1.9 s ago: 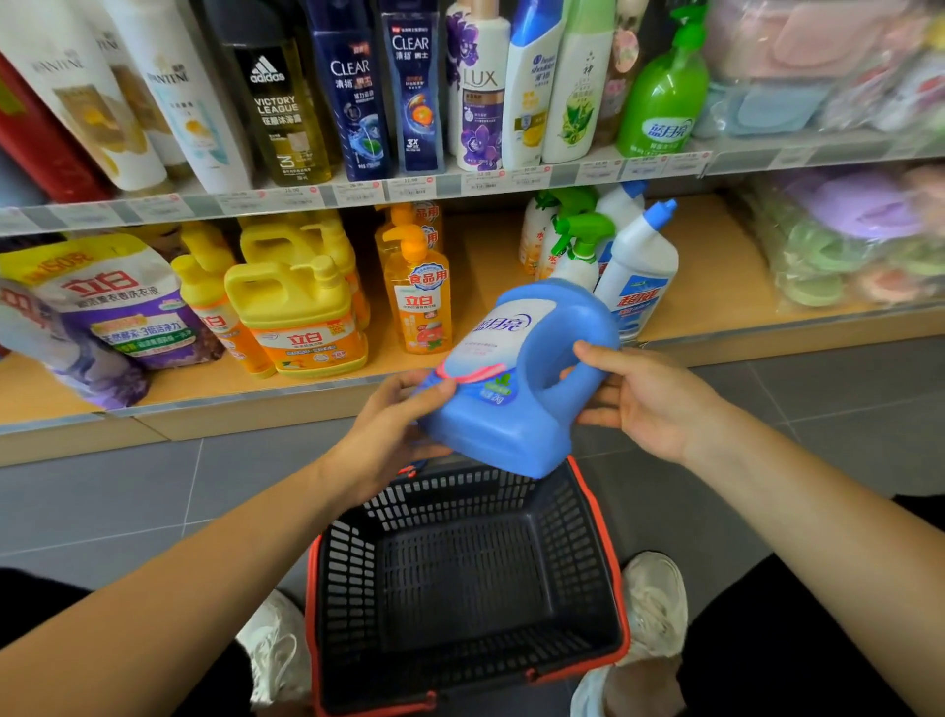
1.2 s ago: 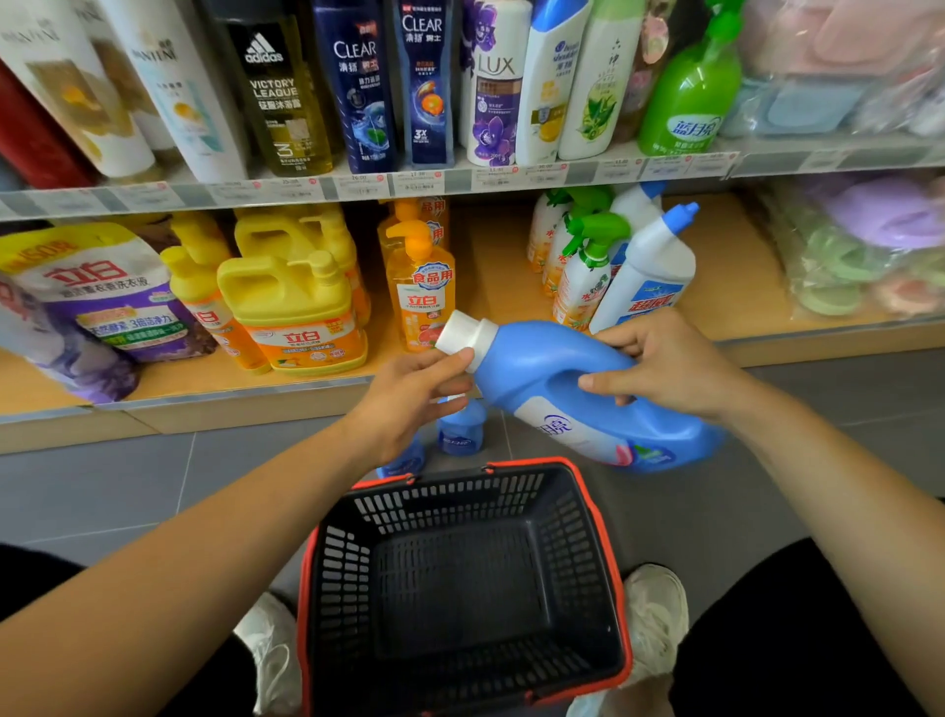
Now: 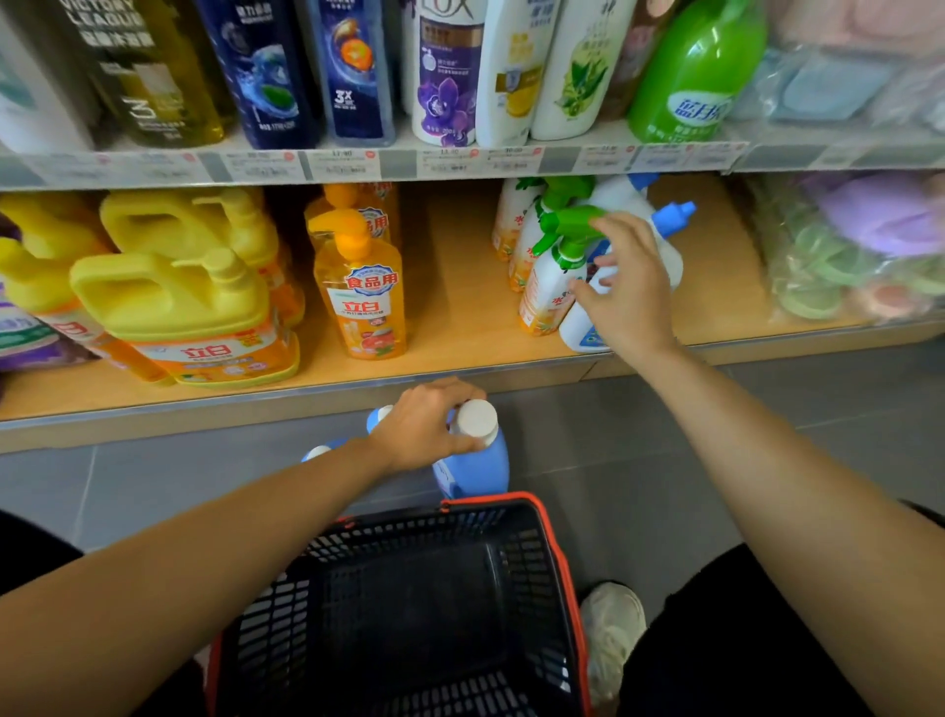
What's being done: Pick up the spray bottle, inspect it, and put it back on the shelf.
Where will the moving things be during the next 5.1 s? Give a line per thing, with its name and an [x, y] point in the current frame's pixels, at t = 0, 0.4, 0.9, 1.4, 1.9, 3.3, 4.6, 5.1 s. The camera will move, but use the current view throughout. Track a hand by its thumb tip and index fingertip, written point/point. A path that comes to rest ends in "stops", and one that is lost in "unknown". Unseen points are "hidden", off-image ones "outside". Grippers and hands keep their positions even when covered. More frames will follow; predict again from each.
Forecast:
spray bottle with green trigger: [555, 278] [547, 287] [476, 346] [450, 416] [429, 475] [449, 471] [446, 511] [449, 508]
left hand: [486, 443]/[483, 402] [469, 389]/[472, 372] [457, 395]/[435, 313] [446, 493]/[442, 422] [415, 542]/[448, 516] [438, 535]/[464, 499] [334, 373]/[327, 351] [347, 389]/[335, 358]
right hand: [570, 287]/[589, 230] [559, 261]/[558, 225] [524, 268]/[523, 253] [506, 350]/[488, 321] [493, 355]/[448, 342] [476, 349]/[446, 345] [439, 508]/[421, 432] [439, 497]/[420, 421]

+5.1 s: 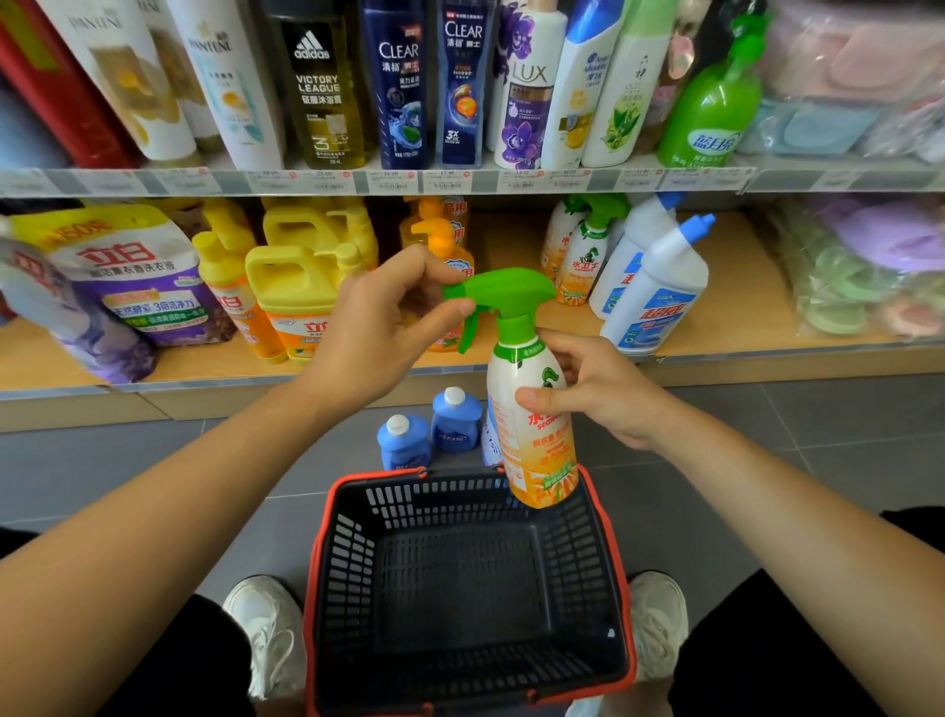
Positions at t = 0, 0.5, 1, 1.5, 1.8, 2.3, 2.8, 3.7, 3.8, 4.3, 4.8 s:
spray bottle with green trigger: [527, 399] [527, 402] [533, 366] [534, 340] [511, 360] [517, 382] [529, 382] [513, 392] [509, 391] [523, 381] [517, 388]
left hand: [464, 305]/[456, 286] [457, 291]/[446, 262] [497, 391]/[477, 331] [508, 425]/[476, 373] [491, 390]/[462, 333] [489, 345]/[502, 338] [502, 380]/[501, 331] [485, 353]/[486, 284] [487, 343]/[482, 286] [479, 323]/[488, 271] [470, 334]/[465, 296]
right hand: [520, 391]/[505, 344] [522, 386]/[503, 344] [531, 350]/[529, 319] [562, 310]/[553, 332] [534, 382]/[537, 321] [517, 427]/[507, 335] [513, 411]/[513, 331] [519, 374]/[505, 332] [511, 370]/[494, 330] [526, 373]/[508, 339] [506, 386]/[515, 292]

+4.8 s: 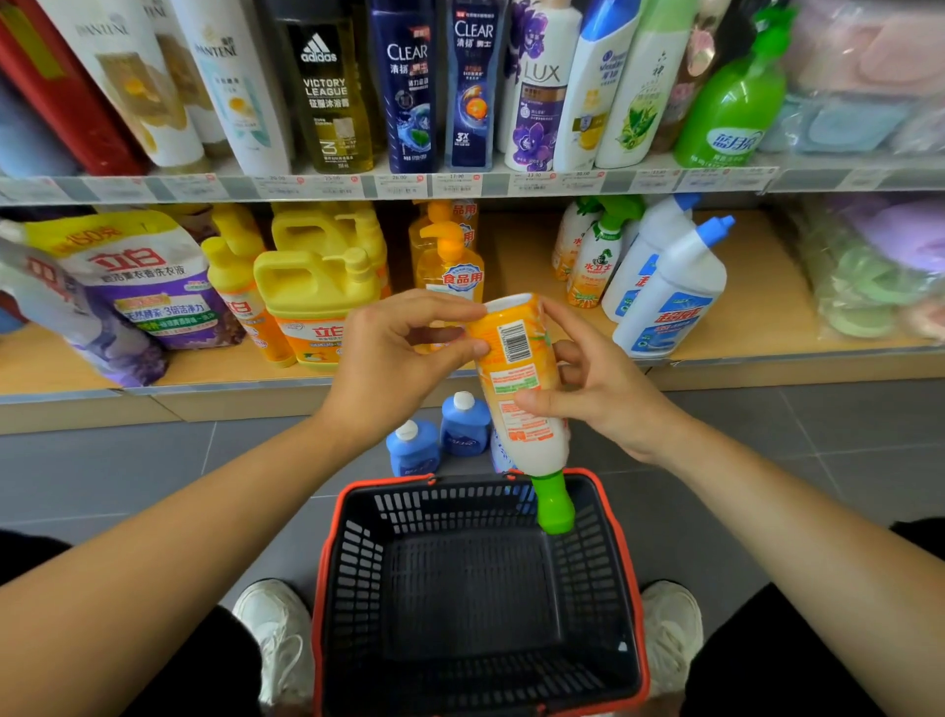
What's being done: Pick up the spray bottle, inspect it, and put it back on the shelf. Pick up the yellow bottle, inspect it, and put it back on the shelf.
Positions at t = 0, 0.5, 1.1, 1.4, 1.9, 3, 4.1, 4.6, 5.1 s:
large blue detergent bottle: [503, 455] [503, 455] [503, 455] [531, 422] [531, 423] [530, 426] [540, 448] stops
spray bottle with green trigger: [529, 402] [554, 339] [518, 330] [464, 376] [472, 442] [465, 458] stops
yellow-orange pump bottle of dish soap: [452, 278] [452, 278] [452, 278] [452, 278] [452, 278] [470, 260] [564, 280] [570, 421] [572, 438]
left hand: [480, 345]/[475, 306] [526, 481]/[500, 412] [455, 334]/[452, 294] [458, 338]/[459, 299] [475, 440]/[480, 410] [463, 311]/[423, 253] [479, 303]/[478, 271] [483, 405]/[477, 379] [476, 401]/[496, 361]
right hand: [517, 398]/[526, 300] [557, 327]/[578, 307] [579, 342]/[580, 333] [537, 411]/[542, 377] [533, 413]/[530, 387] [532, 414]/[530, 384] [509, 385]/[521, 311] [536, 414]/[539, 338] [541, 434]/[539, 342]

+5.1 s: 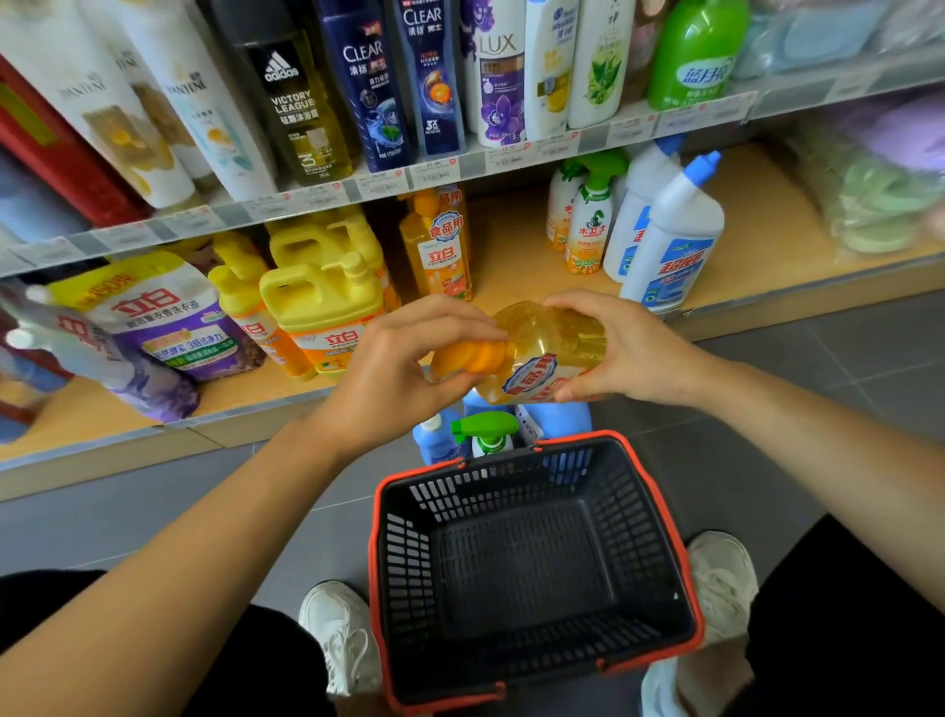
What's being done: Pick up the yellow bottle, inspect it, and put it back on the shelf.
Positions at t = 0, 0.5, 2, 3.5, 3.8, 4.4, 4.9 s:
yellow-orange pump bottle of dish soap: [534, 355] [550, 344] [519, 366] [557, 290] [554, 280] [547, 325] [593, 338]
left hand: [483, 372]/[495, 331] [474, 332]/[477, 290] [457, 297]/[457, 248] [533, 407]/[493, 365] [499, 353]/[460, 304] [542, 376]/[514, 296] [535, 364]/[536, 303]
right hand: [554, 397]/[538, 309] [554, 387]/[547, 298] [543, 390]/[521, 331] [557, 315]/[550, 288] [559, 331]/[553, 348] [548, 392]/[525, 293] [556, 393]/[540, 315]

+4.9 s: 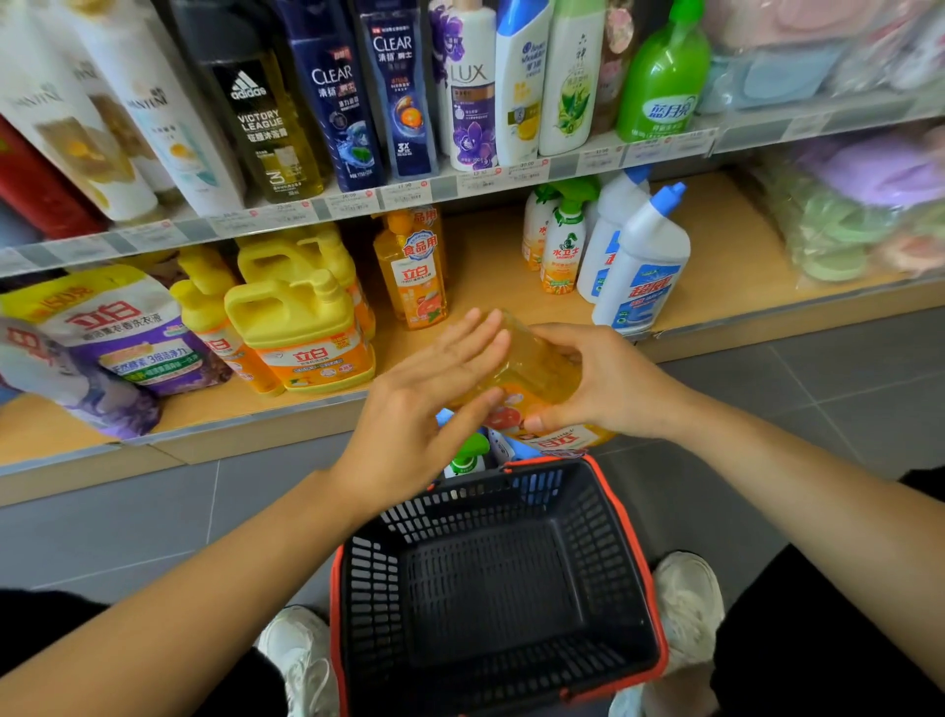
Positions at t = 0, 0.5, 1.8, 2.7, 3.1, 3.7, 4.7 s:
yellow-orange pump bottle of dish soap: [532, 387] [501, 384] [504, 342] [492, 282] [366, 289] [315, 398] [333, 418]
yellow-orange pump bottle of dish soap: [413, 273] [413, 273] [413, 273] [413, 273] [413, 273] [406, 270] [416, 296]
left hand: [497, 392]/[498, 332] [487, 373]/[470, 332] [474, 393]/[442, 329] [405, 328]/[404, 323] [347, 263]/[346, 245] [329, 387]/[333, 363] [329, 403]/[331, 373]
right hand: [520, 421]/[506, 341] [517, 429]/[502, 335] [518, 349]/[515, 301] [532, 289]/[557, 272] [453, 371]/[453, 373] [407, 289]/[429, 231] [412, 316]/[426, 266]

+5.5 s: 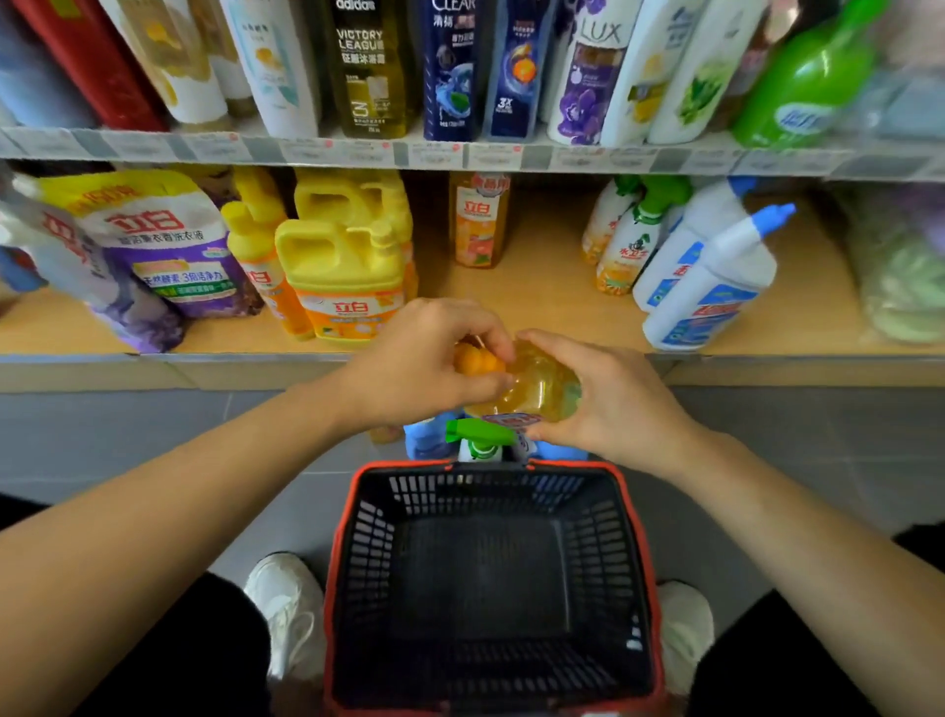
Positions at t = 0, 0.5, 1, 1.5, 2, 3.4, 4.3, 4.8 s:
yellow-orange pump bottle of dish soap: [520, 387] [558, 413] [572, 393] [573, 383] [574, 395] [533, 446] [586, 341] [561, 332]
left hand: [509, 380]/[509, 359] [525, 425]/[554, 405] [540, 397]/[540, 334] [534, 334]/[552, 326] [495, 300]/[531, 288] [555, 339]/[553, 287] [541, 442]/[517, 389] [528, 364]/[489, 293]
right hand: [524, 438]/[518, 333] [551, 458]/[544, 353] [555, 440]/[562, 335] [556, 425]/[566, 318] [572, 418]/[578, 315] [554, 435]/[533, 348] [638, 301]/[635, 287] [637, 306]/[650, 326]

